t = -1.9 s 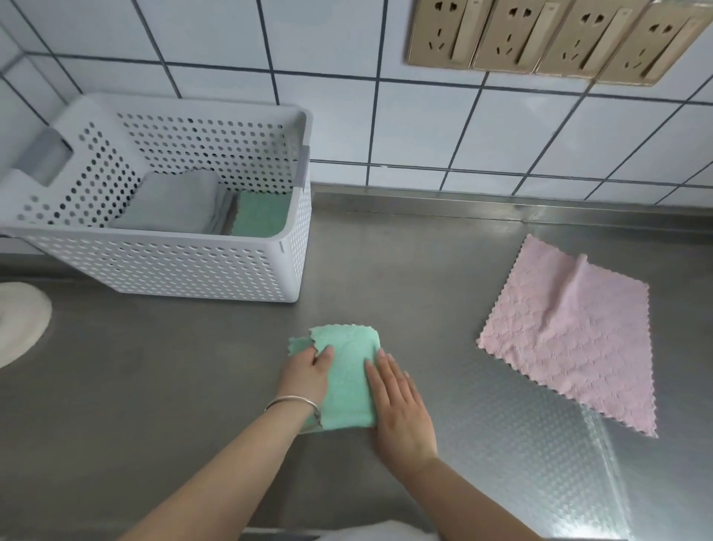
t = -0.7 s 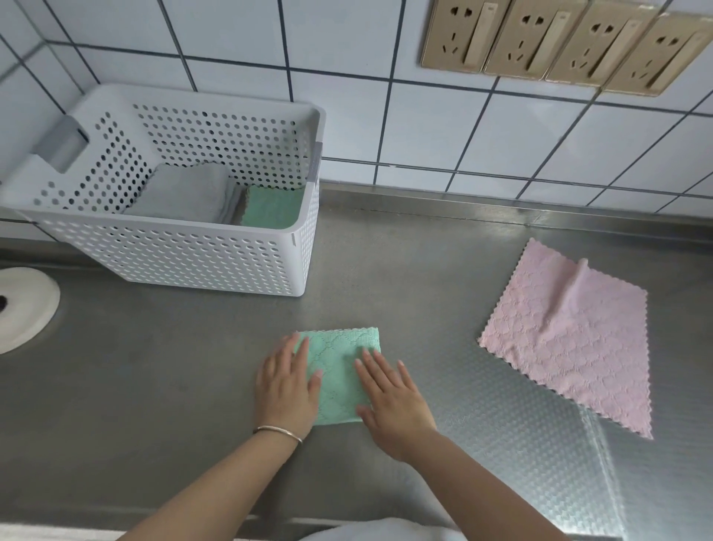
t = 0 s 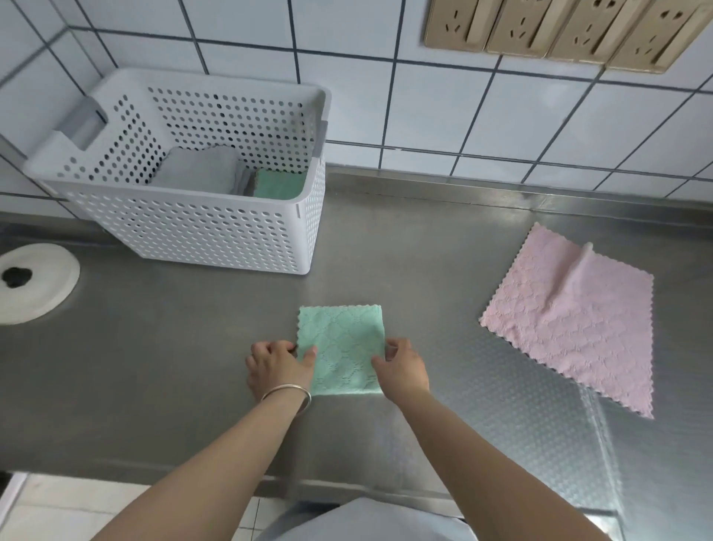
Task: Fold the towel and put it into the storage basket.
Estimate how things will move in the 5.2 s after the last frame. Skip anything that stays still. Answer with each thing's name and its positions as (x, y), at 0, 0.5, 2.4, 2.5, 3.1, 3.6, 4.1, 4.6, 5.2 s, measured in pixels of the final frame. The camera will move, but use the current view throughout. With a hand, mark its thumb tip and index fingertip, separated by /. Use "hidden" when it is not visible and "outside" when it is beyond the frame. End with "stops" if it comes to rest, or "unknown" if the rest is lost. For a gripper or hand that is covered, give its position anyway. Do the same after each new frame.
folded green towel: (341, 350) (352, 335) (285, 211) (285, 211) hidden hidden hidden (271, 185) (271, 185)
pink and green two-sided towel: (577, 313) (577, 313) (577, 313) (577, 313) (577, 313) (577, 313) (557, 307) (438, 320) (431, 332)
left hand: (312, 347)/(291, 347) (312, 323)/(292, 317) (252, 188)/(262, 189) (253, 193)/(263, 191) (345, 121)/(350, 122) (478, 288)/(470, 291) (487, 277)/(482, 285) (363, 310)/(357, 323) (359, 266)/(355, 271)
right hand: (375, 355)/(385, 343) (383, 344)/(384, 348) (303, 193)/(309, 194) (302, 197)/(307, 196) (356, 187)/(352, 185) (633, 376)/(625, 366) (626, 332)/(612, 348) (513, 335)/(513, 346) (502, 309)/(503, 315)

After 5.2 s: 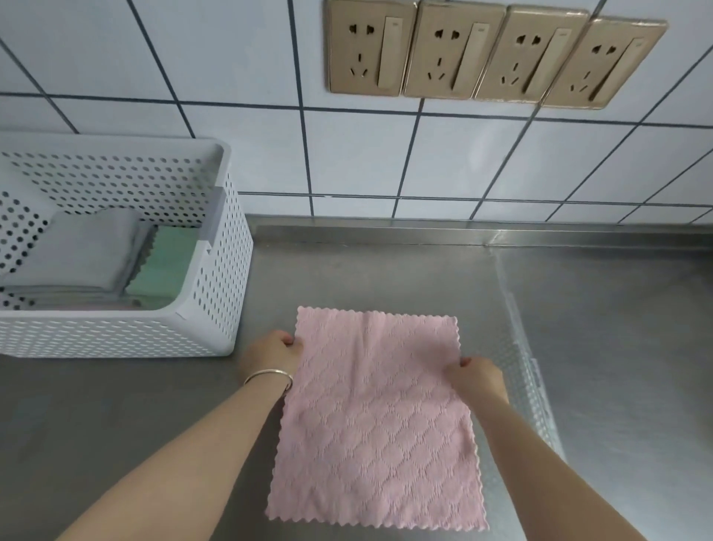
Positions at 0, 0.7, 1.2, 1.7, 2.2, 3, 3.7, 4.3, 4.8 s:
pink and green two-sided towel: (378, 415) (374, 408) (376, 416) (377, 413) (389, 446) (391, 422) (389, 422) (388, 427) (384, 427)
left hand: (294, 336)/(292, 339) (339, 434)/(331, 395) (332, 507)/(329, 452) (284, 497)/(304, 486) (293, 433)/(295, 436) (301, 376)/(290, 399) (302, 390)/(285, 382) (302, 443)/(284, 414) (397, 466)/(389, 407)
right hand: (458, 372)/(458, 384) (388, 413)/(399, 374) (406, 501)/(403, 465) (465, 511)/(438, 477) (483, 436)/(483, 443) (477, 396)/(478, 413) (479, 419)/(501, 414) (478, 462)/(496, 456) (464, 458)/(483, 445)

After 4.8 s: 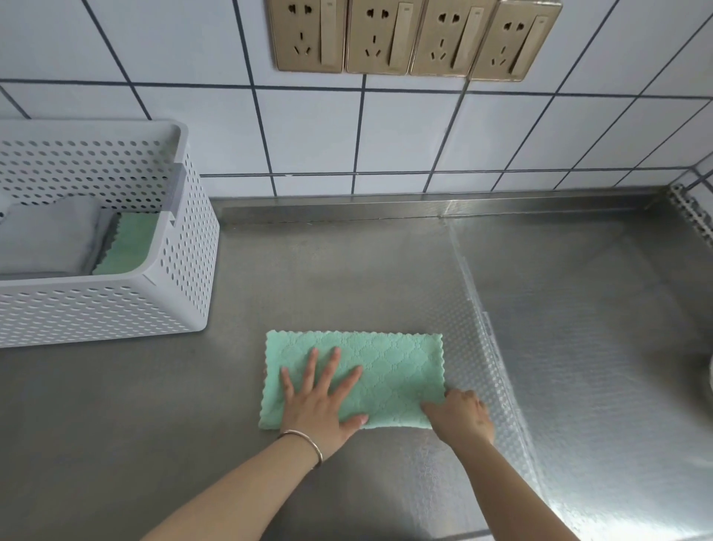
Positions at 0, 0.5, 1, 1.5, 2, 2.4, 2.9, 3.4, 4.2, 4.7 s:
pink and green two-sided towel: (353, 379) (325, 378) (313, 374) (312, 374) (306, 375) (305, 375) (308, 376) (308, 375) (316, 375) (18, 168)
left hand: (367, 412)/(358, 363) (365, 346)/(367, 367) (309, 346)/(316, 358) (276, 344)/(274, 349) (269, 348)/(260, 352) (271, 346)/(262, 345) (311, 380)/(305, 349) (283, 366)/(256, 353) (277, 379)/(260, 380) outside/(4, 152)
right hand: (427, 401)/(445, 390) (379, 400)/(375, 398) (332, 432)/(321, 380) (326, 436)/(306, 378) (338, 439)/(315, 379) (339, 439)/(315, 378) (320, 385)/(329, 351) (346, 370)/(346, 340) (345, 376)/(351, 389) (147, 189)/(168, 221)

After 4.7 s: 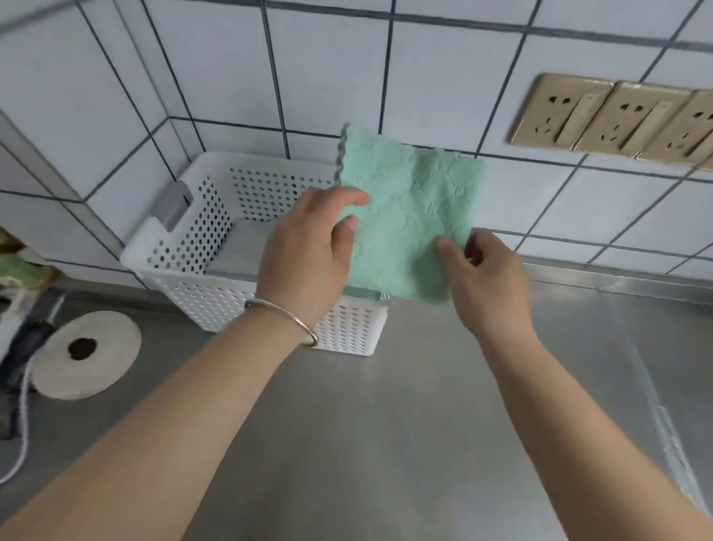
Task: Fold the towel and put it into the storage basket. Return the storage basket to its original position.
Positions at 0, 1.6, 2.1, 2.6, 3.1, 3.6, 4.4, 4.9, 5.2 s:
pink and green two-sided towel: (408, 216) hidden hidden (327, 263) (332, 267) hidden hidden hidden hidden
white perforated storage basket: (258, 254) (258, 254) (258, 254) (258, 254) (258, 254) (258, 254) (330, 271) (627, 485) outside
left hand: (346, 215)/(362, 196) (271, 301)/(299, 285) (294, 261)/(297, 254) (286, 249)/(291, 224) (279, 295)/(297, 238) (235, 169)/(231, 152) (194, 194)/(204, 213) (475, 296)/(479, 267) outside

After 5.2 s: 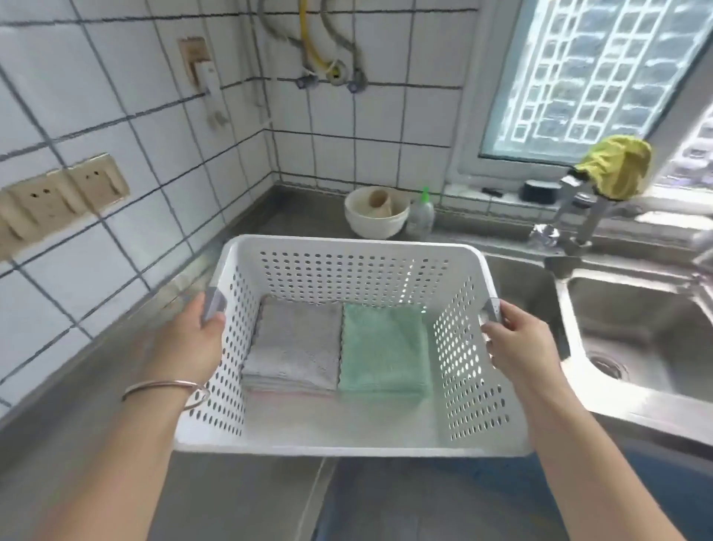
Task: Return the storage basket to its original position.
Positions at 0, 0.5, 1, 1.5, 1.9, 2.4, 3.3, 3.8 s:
white perforated storage basket: (352, 349) outside outside outside outside outside outside outside
left hand: (218, 304)/(215, 284) (603, 356)/(599, 350) outside outside outside outside outside outside
right hand: (490, 326)/(475, 316) outside unknown

